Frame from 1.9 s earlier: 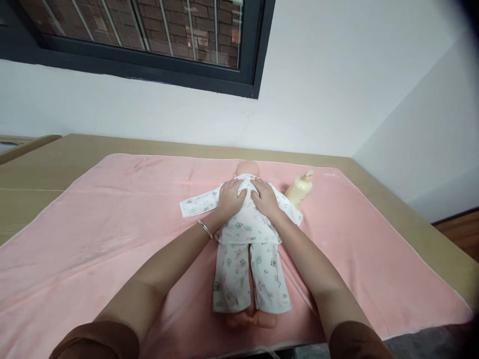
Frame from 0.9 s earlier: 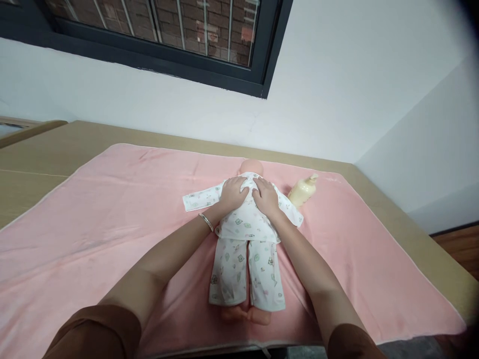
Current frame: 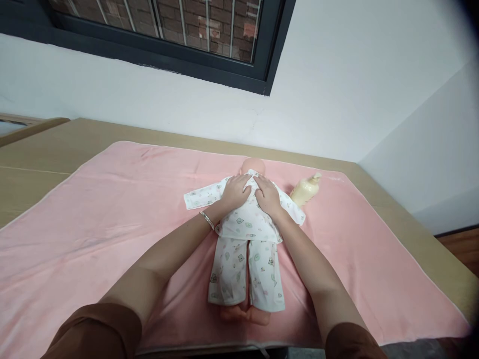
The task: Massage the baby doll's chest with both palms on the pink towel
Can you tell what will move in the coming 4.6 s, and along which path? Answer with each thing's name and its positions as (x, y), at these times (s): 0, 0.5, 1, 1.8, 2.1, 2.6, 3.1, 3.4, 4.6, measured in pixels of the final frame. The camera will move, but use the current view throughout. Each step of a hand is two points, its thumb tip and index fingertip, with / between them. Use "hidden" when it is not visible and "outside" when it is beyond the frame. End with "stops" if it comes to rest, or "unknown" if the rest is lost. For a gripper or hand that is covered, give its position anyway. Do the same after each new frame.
left hand: (248, 186)/(253, 178) (247, 186)/(249, 184) (247, 186)/(248, 188) (247, 186)/(248, 189) (247, 186)/(252, 181) (248, 186)/(253, 185) (247, 187)/(249, 189) (247, 187)/(252, 181) (247, 187)/(252, 179)

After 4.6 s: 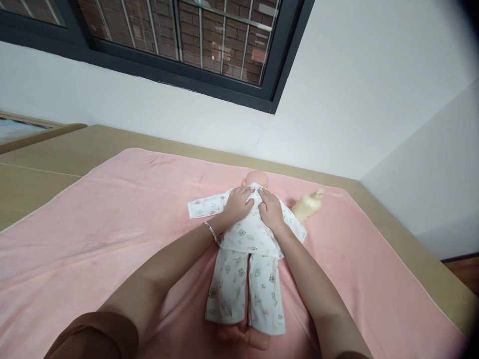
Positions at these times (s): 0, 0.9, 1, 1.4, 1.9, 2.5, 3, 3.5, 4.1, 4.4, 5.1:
left hand: (251, 198)/(256, 191) (252, 199)/(256, 194) (251, 198)/(253, 198) (250, 199)/(254, 192) (249, 198)/(253, 195) (250, 199)/(254, 197) (251, 199)/(255, 193) (250, 199)/(250, 199) (250, 198)/(254, 191) (250, 198)/(254, 191) (249, 198)/(248, 200)
right hand: (262, 203)/(256, 190) (263, 203)/(257, 193) (264, 203)/(258, 197) (263, 203)/(257, 191) (262, 202)/(260, 197) (262, 202)/(257, 197) (260, 201)/(256, 194) (263, 202)/(260, 197) (262, 201)/(258, 191) (261, 201)/(258, 191) (263, 202)/(259, 200)

